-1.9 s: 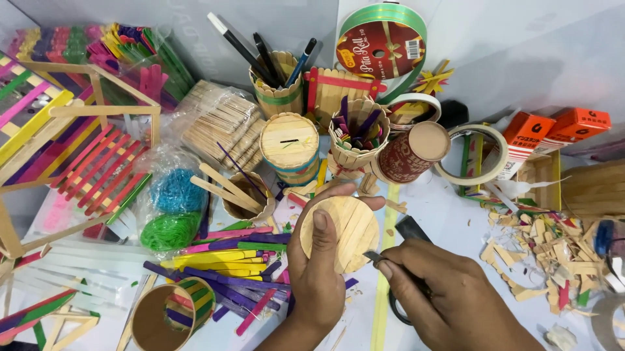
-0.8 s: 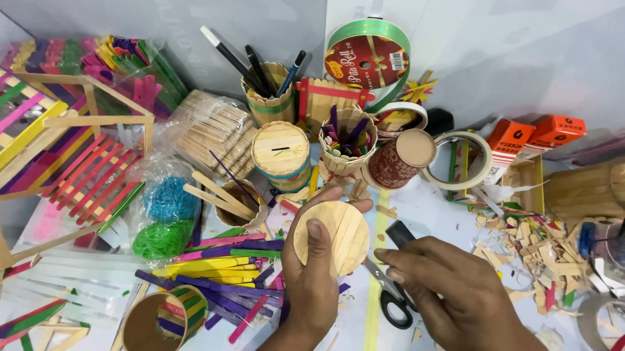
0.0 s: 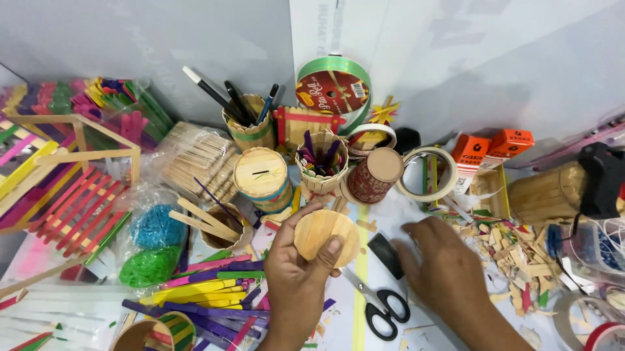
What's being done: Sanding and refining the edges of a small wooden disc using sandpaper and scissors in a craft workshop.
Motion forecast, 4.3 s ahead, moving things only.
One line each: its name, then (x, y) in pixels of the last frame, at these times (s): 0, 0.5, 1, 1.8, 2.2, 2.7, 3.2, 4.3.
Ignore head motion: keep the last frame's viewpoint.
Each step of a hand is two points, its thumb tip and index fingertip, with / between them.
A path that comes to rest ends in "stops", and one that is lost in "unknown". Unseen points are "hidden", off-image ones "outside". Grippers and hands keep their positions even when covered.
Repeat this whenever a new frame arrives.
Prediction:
round wooden disc: (326, 238) (338, 247) (348, 266) (354, 266) (353, 267) (352, 267) (352, 264) (351, 254)
folded dark sandpaper: (386, 254) (382, 240) (364, 259) (367, 247) (357, 282) (364, 256) (364, 257) (370, 229)
left hand: (338, 237)/(321, 207) (348, 248)/(347, 243) (363, 262)/(364, 261) (364, 259)/(368, 261) (352, 264)/(351, 281) (360, 261)/(362, 260) (355, 258)/(356, 257) (363, 250)/(361, 252)
right hand: (397, 245)/(405, 229) (383, 243)/(387, 244) (378, 262)/(356, 239) (379, 253)/(362, 230) (369, 287)/(349, 260) (382, 257)/(358, 236) (388, 259)/(355, 239) (384, 244)/(370, 225)

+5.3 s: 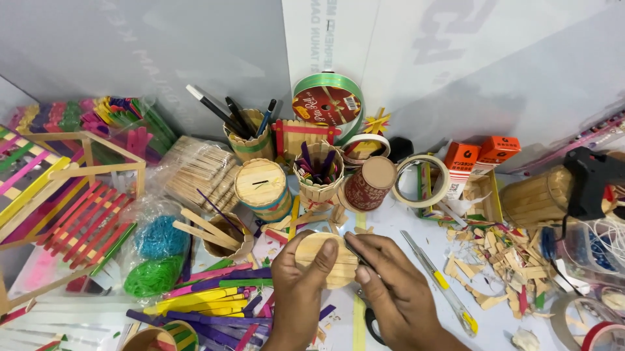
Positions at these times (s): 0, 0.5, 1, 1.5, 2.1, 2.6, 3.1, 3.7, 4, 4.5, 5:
round wooden disc: (327, 259) (328, 264) (330, 263) (337, 268) (341, 269) (327, 262) (343, 267) (329, 259) (330, 258) (332, 265) (334, 264)
folded dark sandpaper: (355, 252) (349, 244) (351, 244) (353, 243) (353, 242) (349, 243) (372, 233) (359, 246) (361, 244) (353, 252) (353, 248)
left hand: (333, 242)/(335, 233) (338, 245)/(335, 235) (342, 244)/(327, 233) (350, 251)/(347, 243) (355, 252)/(351, 241) (335, 242)/(333, 235) (348, 250)/(348, 245) (337, 244)/(334, 238) (348, 252)/(345, 247) (345, 257)/(345, 255) (346, 256)/(345, 256)
right hand: (362, 271)/(352, 235) (358, 268)/(352, 229) (361, 267)/(354, 228) (365, 266)/(354, 229) (367, 263)/(356, 229) (359, 272)/(354, 232) (389, 245)/(368, 217) (370, 259)/(354, 233) (368, 261)/(359, 239) (370, 267)/(352, 240) (369, 264)/(357, 238)

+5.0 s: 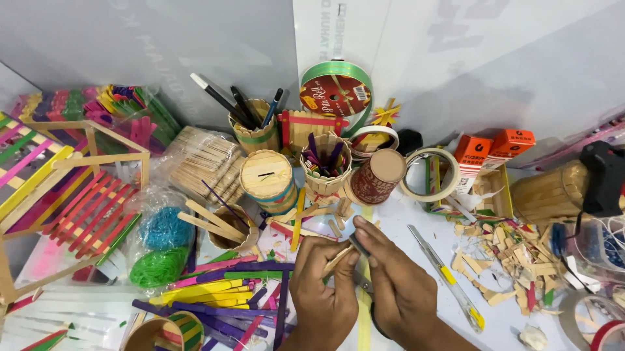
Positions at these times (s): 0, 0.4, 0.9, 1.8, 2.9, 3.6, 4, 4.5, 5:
folded dark sandpaper: (358, 244) (360, 246) (359, 238) (366, 226) (354, 248) (359, 248) (353, 252) (358, 248) (363, 242)
left hand: (350, 252)/(349, 252) (352, 255)/(352, 253) (353, 253)/(354, 250) (351, 238)/(349, 239) (354, 255)/(343, 280) (356, 264)/(341, 284) (347, 250)/(348, 267) (351, 253)/(347, 266) (355, 245)/(351, 242)
right hand: (374, 260)/(362, 233) (379, 263)/(363, 235) (374, 251)/(360, 226) (373, 239)/(362, 223) (359, 272)/(350, 240) (348, 290)/(337, 261) (360, 268)/(351, 241) (356, 287)/(340, 260) (375, 250)/(358, 229)

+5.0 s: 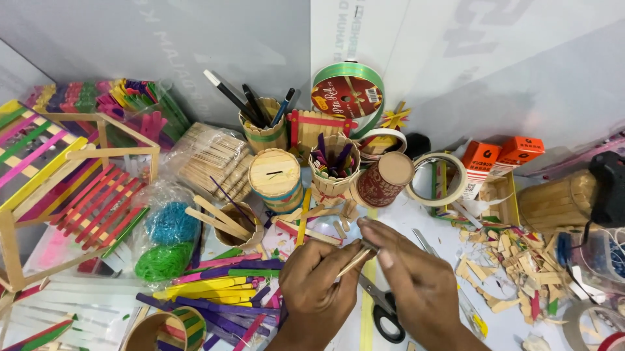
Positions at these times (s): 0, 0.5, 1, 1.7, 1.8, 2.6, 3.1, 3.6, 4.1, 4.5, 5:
round wooden disc: (353, 261) (344, 271) (356, 262) (354, 266) (345, 271) (345, 264) (346, 253) (350, 258) (348, 258) stops
folded dark sandpaper: (369, 245) (355, 265) (368, 245) (368, 252) (360, 258) (360, 261) (374, 234) (378, 247) (378, 245) (373, 235) (363, 239)
left hand: (362, 246)/(359, 244) (352, 251)/(355, 254) (360, 246)/(363, 246) (354, 250)/(361, 249) (352, 254)/(357, 254) (351, 248)/(360, 243) (362, 245)/(359, 244) (366, 250)/(355, 260) (364, 247)/(359, 249) (364, 246)/(361, 247) (364, 249)/(361, 271)
right hand: (382, 253)/(365, 231) (365, 280)/(354, 247) (377, 257)/(367, 229) (373, 270)/(365, 238) (368, 283)/(358, 251) (368, 277)/(361, 247) (387, 233)/(366, 223) (394, 253)/(367, 239) (394, 250)/(366, 237) (384, 233)/(362, 226) (371, 253)/(362, 225)

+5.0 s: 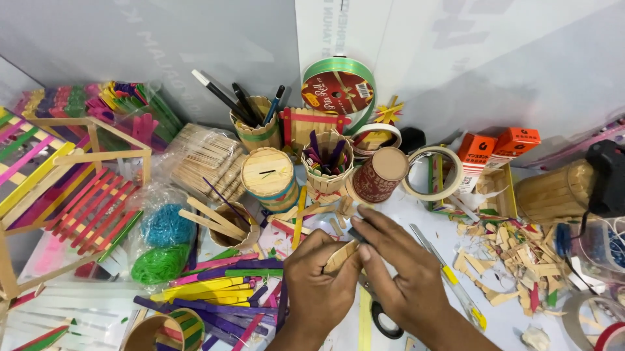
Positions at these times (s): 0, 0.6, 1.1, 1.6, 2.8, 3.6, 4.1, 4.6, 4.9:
round wooden disc: (341, 257) (340, 261) (337, 265) (334, 273) (333, 271) (370, 260) (354, 247) (346, 244) (347, 248)
folded dark sandpaper: (357, 235) (363, 231) (357, 244) (350, 253) (350, 252) (393, 215) (372, 224) stops
left hand: (359, 246)/(356, 267) (351, 249)/(346, 273) (361, 259)/(344, 275) (358, 264)/(345, 273) (349, 257)/(346, 272) (373, 257)/(376, 250) (368, 247)/(363, 236) (358, 241)/(356, 231) (359, 244)/(357, 232)
right hand: (365, 249)/(356, 221) (360, 256)/(353, 226) (352, 273)/(344, 240) (351, 282)/(337, 251) (348, 283)/(337, 250) (405, 226)/(394, 196) (379, 239)/(372, 209) (377, 242)/(374, 210) (381, 238)/(375, 206)

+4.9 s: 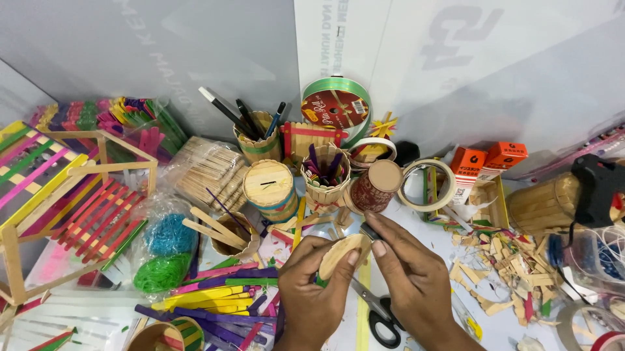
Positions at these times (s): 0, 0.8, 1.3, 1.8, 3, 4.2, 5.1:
round wooden disc: (344, 256) (345, 268) (340, 273) (336, 278) (345, 270) (342, 273) (345, 260)
folded dark sandpaper: (370, 233) (362, 245) (354, 255) (350, 265) (365, 247) (362, 252) (377, 230)
left hand: (355, 252)/(353, 241) (358, 255)/(363, 254) (351, 258)/(352, 270) (344, 266)/(347, 278) (349, 257)/(355, 266) (342, 260)/(354, 254) (355, 254)/(354, 235)
right hand: (376, 246)/(370, 216) (368, 257)/(360, 233) (357, 269)/(354, 239) (355, 282)/(347, 250) (366, 271)/(354, 245) (365, 277)/(352, 248) (387, 238)/(374, 214)

